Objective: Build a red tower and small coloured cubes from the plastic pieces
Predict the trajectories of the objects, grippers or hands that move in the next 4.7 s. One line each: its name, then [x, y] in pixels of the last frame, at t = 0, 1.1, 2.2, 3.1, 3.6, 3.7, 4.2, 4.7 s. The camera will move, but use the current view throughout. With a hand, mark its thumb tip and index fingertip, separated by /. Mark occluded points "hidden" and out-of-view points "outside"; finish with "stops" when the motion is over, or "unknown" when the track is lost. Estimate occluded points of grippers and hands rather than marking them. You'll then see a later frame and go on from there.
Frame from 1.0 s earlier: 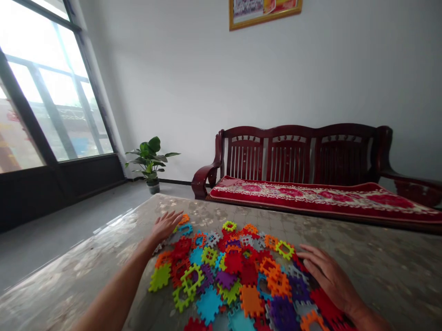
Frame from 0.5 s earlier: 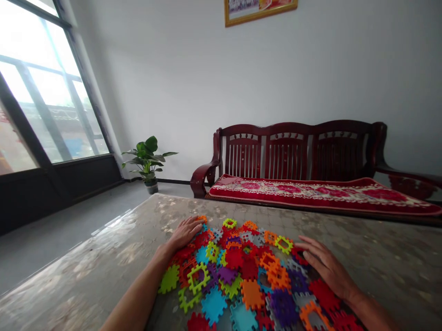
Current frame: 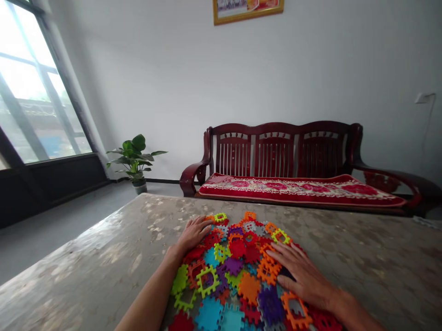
pile of colourful plastic pieces: [242, 274] [256, 270] [258, 284] [270, 308] [257, 308] [257, 307] [253, 289] [259, 292]
left hand: [211, 226]/[214, 221] [248, 214]/[250, 213] [242, 231]/[236, 227] outside/[285, 284] outside outside [319, 328]/[313, 319] [270, 246]/[262, 232]
right hand: [278, 280]/[268, 253] [252, 218]/[251, 215] [282, 241]/[281, 229] [316, 261]/[311, 245] [327, 281]/[322, 267] [324, 277]/[321, 265] [311, 267]/[309, 270] [297, 239]/[289, 240]

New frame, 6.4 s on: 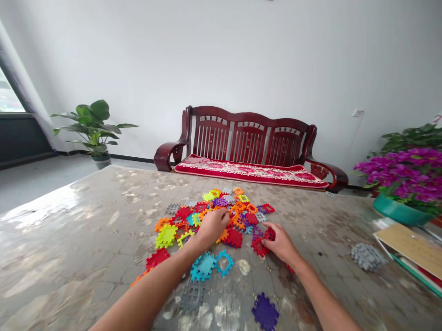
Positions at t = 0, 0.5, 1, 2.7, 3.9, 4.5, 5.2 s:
pile of colourful plastic pieces: [214, 230] [211, 231] [209, 230] [210, 224] [213, 217] [215, 216] [211, 215]
left hand: [225, 216]/[226, 224] [180, 226]/[181, 219] [154, 285]/[170, 256] unknown
right hand: [264, 240]/[262, 224] [276, 247]/[264, 231] [250, 213]/[249, 201] [213, 211]/[211, 212] [235, 239]/[231, 235] [227, 238]/[229, 222] [240, 225]/[236, 224]

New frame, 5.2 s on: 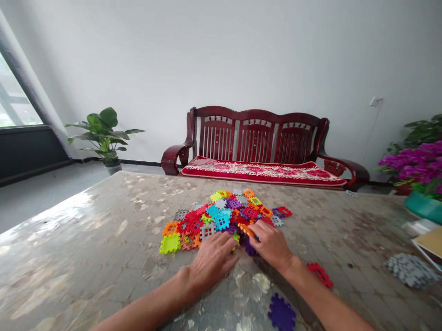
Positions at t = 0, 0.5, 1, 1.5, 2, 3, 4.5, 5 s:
solid purple plastic tile: [281, 313] [281, 313] [281, 313] [281, 313] [281, 313] [209, 225] [206, 234] [206, 234]
left hand: [239, 257]/[240, 252] outside/[274, 294] [261, 280]/[257, 275] [263, 278]/[249, 276] outside/[285, 300] [214, 206]/[213, 198] [208, 203]/[209, 197] [196, 202]/[198, 196]
right hand: [254, 233]/[249, 231] [263, 214]/[261, 205] [316, 280]/[303, 261] [277, 265]/[273, 252] [282, 246]/[275, 240] [257, 220]/[256, 218] [237, 192]/[235, 192] [253, 192]/[246, 194]

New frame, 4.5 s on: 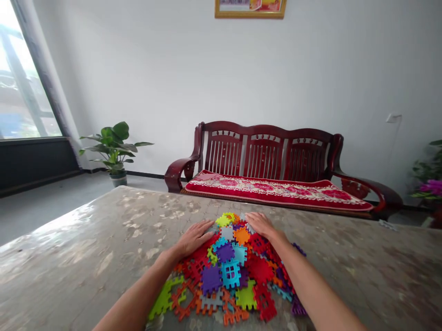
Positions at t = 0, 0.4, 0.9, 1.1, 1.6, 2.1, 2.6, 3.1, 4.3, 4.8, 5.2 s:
pile of colourful plastic pieces: [229, 268] [234, 272] [242, 272] [241, 273] [239, 271] [236, 273] [234, 274] [230, 262] [227, 256] stops
solid purple plastic tile: [211, 278] [211, 278] [206, 298] [212, 286] [209, 260] stops
light blue plastic frame tile: hidden [300, 279] [293, 284] [288, 287] [280, 285] [280, 285] [278, 289] hidden [266, 256] [268, 260] [272, 256]
left hand: [212, 233]/[214, 222] [198, 231]/[201, 222] [201, 293]/[194, 255] [209, 280]/[201, 248] [192, 238]/[195, 228] [220, 213]/[220, 212] [225, 320]/[233, 252] [224, 318]/[239, 266] [171, 227]/[176, 224] [175, 226]/[178, 228] [178, 225]/[181, 227]
right hand: [246, 217]/[243, 216] [268, 221]/[258, 222] [277, 247]/[274, 240] [273, 243]/[270, 239] [284, 239]/[276, 235] [261, 227]/[258, 226] outside/[268, 267] [258, 318]/[250, 260] [296, 245]/[292, 238] [270, 264]/[269, 248] [270, 260]/[268, 246]

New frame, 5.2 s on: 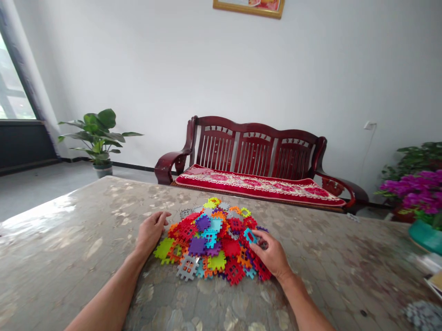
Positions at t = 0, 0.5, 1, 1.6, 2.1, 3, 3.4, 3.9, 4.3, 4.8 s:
solid red plastic tile: hidden [256, 248] [270, 239] [286, 237] stops
red plastic window tile: [262, 268] [262, 268] [262, 268] [262, 268] [262, 268] [269, 269] [276, 253] [278, 244] stops
left hand: [168, 214]/[170, 216] [168, 214]/[171, 216] [168, 214]/[171, 216] [169, 215]/[171, 216] [170, 215]/[172, 215] [178, 212]/[182, 208] [179, 213]/[182, 210] [184, 217]/[185, 212] [183, 217]/[186, 213] [184, 218]/[187, 215]
right hand: [251, 244]/[251, 233] [255, 257]/[251, 234] [272, 246]/[265, 224] [285, 240]/[288, 228] [285, 236]/[281, 228] [266, 281]/[262, 253] [272, 251]/[268, 249] [282, 253]/[272, 242] [275, 247]/[274, 246] [279, 253]/[270, 235]

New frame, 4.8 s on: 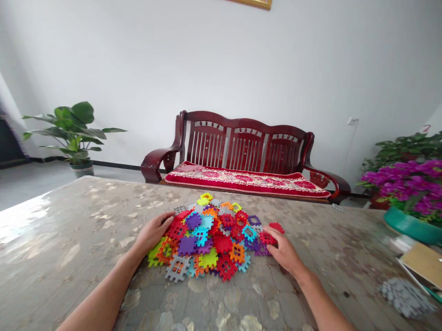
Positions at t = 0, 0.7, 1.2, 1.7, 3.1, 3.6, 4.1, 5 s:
red plastic window tile: [267, 238] [272, 244] [277, 224] stops
red plastic frame tile: hidden hidden hidden hidden [250, 219] [252, 227] [263, 220] [276, 225]
right hand: [269, 246]/[261, 229] [275, 255]/[266, 233] [274, 227]/[282, 217] [275, 230]/[279, 220] [256, 221]/[254, 218] [255, 231]/[255, 223] [262, 224]/[267, 217] [276, 229]/[286, 220]

